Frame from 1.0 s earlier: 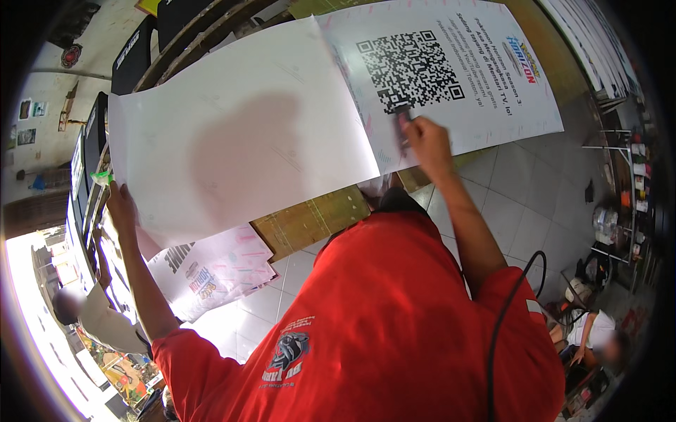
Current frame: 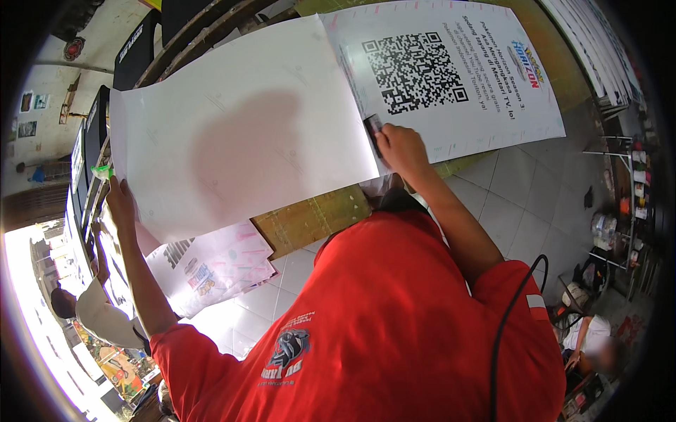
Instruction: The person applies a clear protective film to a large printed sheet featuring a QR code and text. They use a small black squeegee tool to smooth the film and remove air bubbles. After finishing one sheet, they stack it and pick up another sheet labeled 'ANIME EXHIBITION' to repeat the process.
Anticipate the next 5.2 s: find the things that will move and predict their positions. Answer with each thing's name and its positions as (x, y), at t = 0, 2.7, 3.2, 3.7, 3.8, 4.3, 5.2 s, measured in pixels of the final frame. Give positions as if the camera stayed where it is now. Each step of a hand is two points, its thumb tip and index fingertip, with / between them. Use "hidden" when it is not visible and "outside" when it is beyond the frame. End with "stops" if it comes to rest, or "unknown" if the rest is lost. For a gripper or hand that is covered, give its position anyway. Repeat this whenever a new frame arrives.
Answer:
printed QR code poster board: (452, 82) (403, 95) (407, 95) (443, 69) (447, 77) (487, 73) (522, 73)
large white backing paper: (243, 135) hidden hidden (221, 144) (214, 138) (283, 85) (283, 85)
small black squeegee card: (373, 126) (363, 74) (369, 81) (511, 51) (566, 90) (555, 105) (555, 123)
right hand: (380, 129)/(390, 138) (365, 64)/(354, 67) (371, 69)/(357, 71) (518, 62)/(522, 47) (558, 85)/(560, 73) (545, 112)/(547, 112) (549, 129)/(550, 124)

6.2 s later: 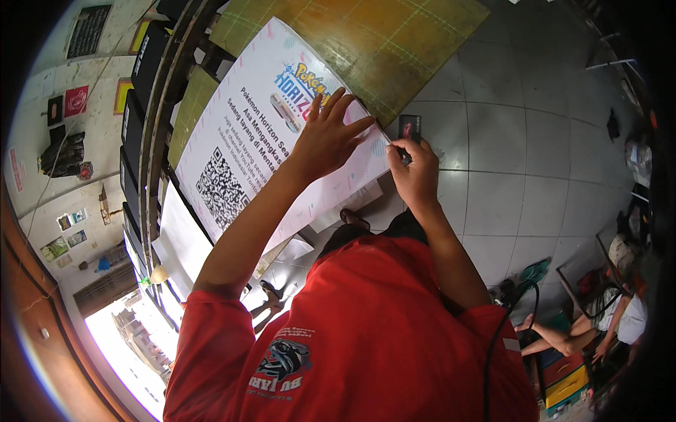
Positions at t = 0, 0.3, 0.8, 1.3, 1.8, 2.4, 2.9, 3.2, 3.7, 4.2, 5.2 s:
printed QR code poster board: (262, 148) (272, 138) (328, 166) (363, 162) (345, 170) (249, 172) (234, 186) (230, 184) (236, 190) (230, 196) (225, 197)
small black squeegee card: (409, 128) (410, 135) (398, 149) (382, 150) (398, 144) (295, 167) (241, 233) (219, 205) (187, 154) (206, 162) (209, 203)
left hand: (360, 139)/(373, 120) (373, 143)/(382, 134) (366, 143)/(375, 139) (357, 142)/(372, 138) (365, 144)/(376, 129) (266, 266)/(249, 261) (277, 259)/(252, 253) (281, 260)/(258, 253) (237, 236)/(219, 236) (227, 233)/(221, 228) (230, 236)/(227, 227)
right hand: (390, 150)/(393, 144) (387, 161)/(392, 152) (379, 174)/(383, 159) (376, 175)/(377, 164) (387, 165)/(390, 160) (312, 174)/(309, 159) (245, 232)/(245, 225) (221, 202)/(222, 196) (190, 158)/(194, 149) (208, 165)/(214, 159) (210, 202)/(211, 196)

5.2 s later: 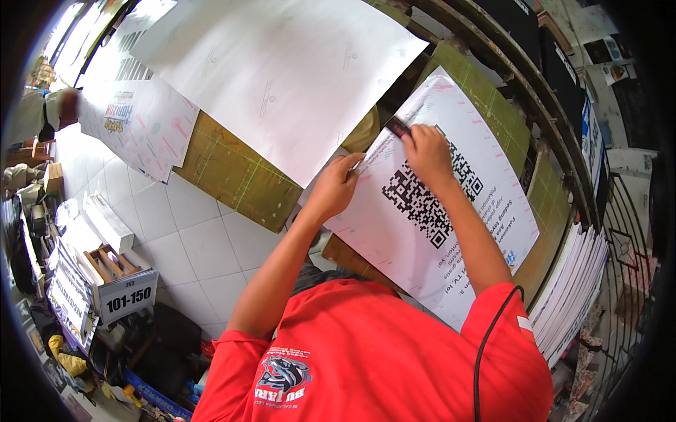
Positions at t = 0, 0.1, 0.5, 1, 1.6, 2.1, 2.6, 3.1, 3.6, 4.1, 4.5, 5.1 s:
printed QR code poster board: (446, 209) (445, 208) (447, 208) (448, 213) (446, 231) (446, 237) (446, 243) (451, 229) (449, 227) (450, 224) (453, 219) (456, 224)
small black squeegee card: (398, 128) (406, 117) (435, 78) (484, 90) (434, 106) (372, 194) (356, 224) (393, 190) (417, 140) (413, 143) (385, 182) (451, 77)
left hand: (355, 171)/(360, 156) (355, 171)/(356, 155) (353, 174)/(342, 164) (340, 188)/(331, 188) (332, 228)/(324, 216) (335, 225)/(334, 219) (333, 223)/(335, 213) (369, 195)/(377, 169) (368, 192)/(377, 169) (367, 188)/(380, 165) (362, 203)/(371, 169) (356, 217)/(368, 188)
right hand: (406, 136)/(414, 139) (411, 126)/(420, 129) (439, 86)/(447, 88) (485, 98)/(490, 101) (440, 114)/(443, 112) (385, 203)/(384, 197) (367, 232)/(371, 228) (398, 198)/(406, 199) (420, 149)/(426, 153) (417, 152)/(422, 152) (397, 185)/(404, 184) (452, 84)/(459, 86)

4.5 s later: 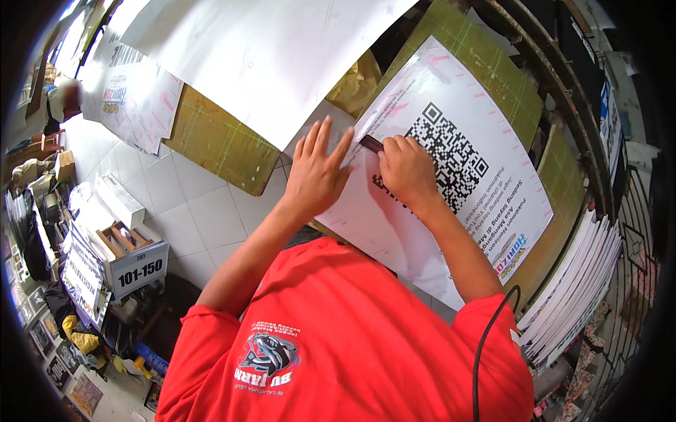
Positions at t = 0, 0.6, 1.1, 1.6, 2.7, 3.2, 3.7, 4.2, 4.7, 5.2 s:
printed QR code poster board: (449, 188) (452, 194) (447, 191) (445, 199) (451, 204) stops
small black squeegee card: (372, 145) (450, 36) (417, 71) (435, 89) (441, 132) (357, 253) (466, 128) (394, 221) (381, 234) (375, 245)
left hand: (346, 167)/(354, 131) (342, 182)/(352, 151) (343, 181)/(349, 148) (296, 213)/(287, 186) (279, 305)/(274, 302) (286, 299)/(279, 294) (275, 326)/(272, 323) (292, 304)/(285, 300) (299, 316)/(292, 314) (298, 310)/(291, 307)
right hand: (385, 148)/(394, 147) (452, 43)/(460, 46) (425, 79)/(434, 81) (441, 96)/(446, 98) (445, 142)/(452, 141) (364, 257)/(375, 252) (468, 139)/(476, 141) (408, 227)/(415, 222) (388, 240)/(399, 235) (384, 244)/(399, 239)

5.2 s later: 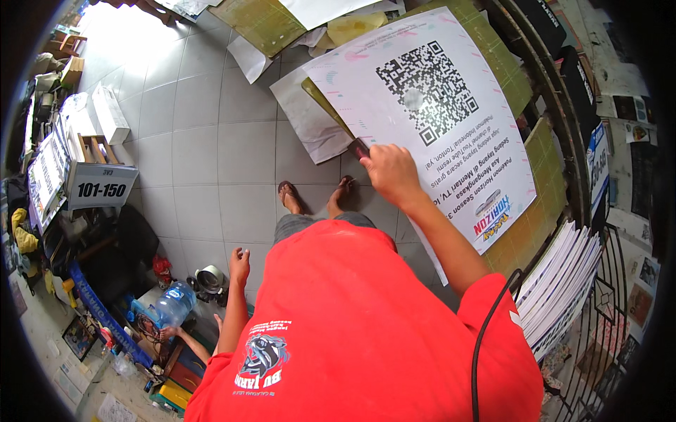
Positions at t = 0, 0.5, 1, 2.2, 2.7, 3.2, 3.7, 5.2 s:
small black squeegee card: (361, 149) (392, 102) (402, 75) (359, 81) (422, 101) (462, 152) (368, 67) (417, 95)
left hand: (246, 249)/(240, 246) (233, 256)/(227, 253) (240, 257)/(234, 255) (209, 227)/(204, 225) (188, 214)/(186, 214) (182, 203)/(180, 203) (178, 191)/(175, 189) (174, 207)/(171, 205)
right hand: (371, 148)/(387, 152) (402, 108)/(413, 119) (398, 87)/(409, 95) (354, 88)/(365, 100) (408, 96)/(417, 109) (446, 136)/(449, 151) (366, 77)/(374, 90) (407, 95)/(413, 103)

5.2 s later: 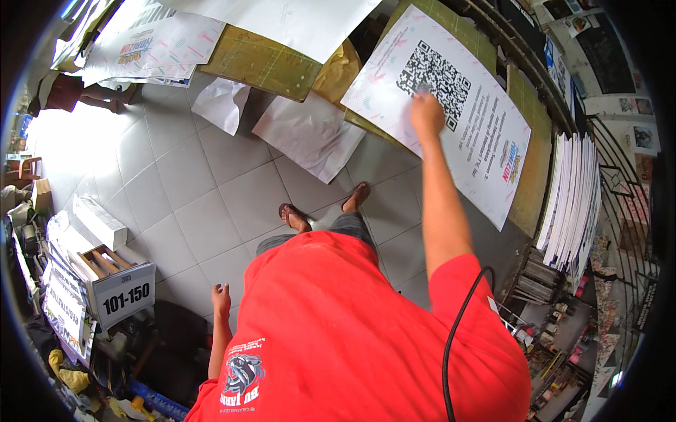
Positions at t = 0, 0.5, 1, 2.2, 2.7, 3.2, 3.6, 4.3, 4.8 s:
small black squeegee card: (423, 92) (491, 161) (414, 111) (453, 113) (462, 126) (467, 119) (426, 132) (444, 133) (411, 129)
left hand: (226, 283)/(219, 282) (227, 276)/(220, 274) (217, 277)/(211, 276) (270, 306)/(261, 306) (305, 314)/(295, 316) (290, 299)/(279, 301) (285, 288)/(273, 289) (252, 257)/(239, 255) (224, 246)/(213, 243)
right hand: (416, 95)/(420, 99) (481, 159)/(479, 165) (408, 116)/(410, 126) (452, 120)/(456, 126) (458, 133)/(462, 139) (465, 126)/(469, 132) (436, 141)/(440, 146) (452, 144)/(451, 148) (424, 135)/(427, 145)

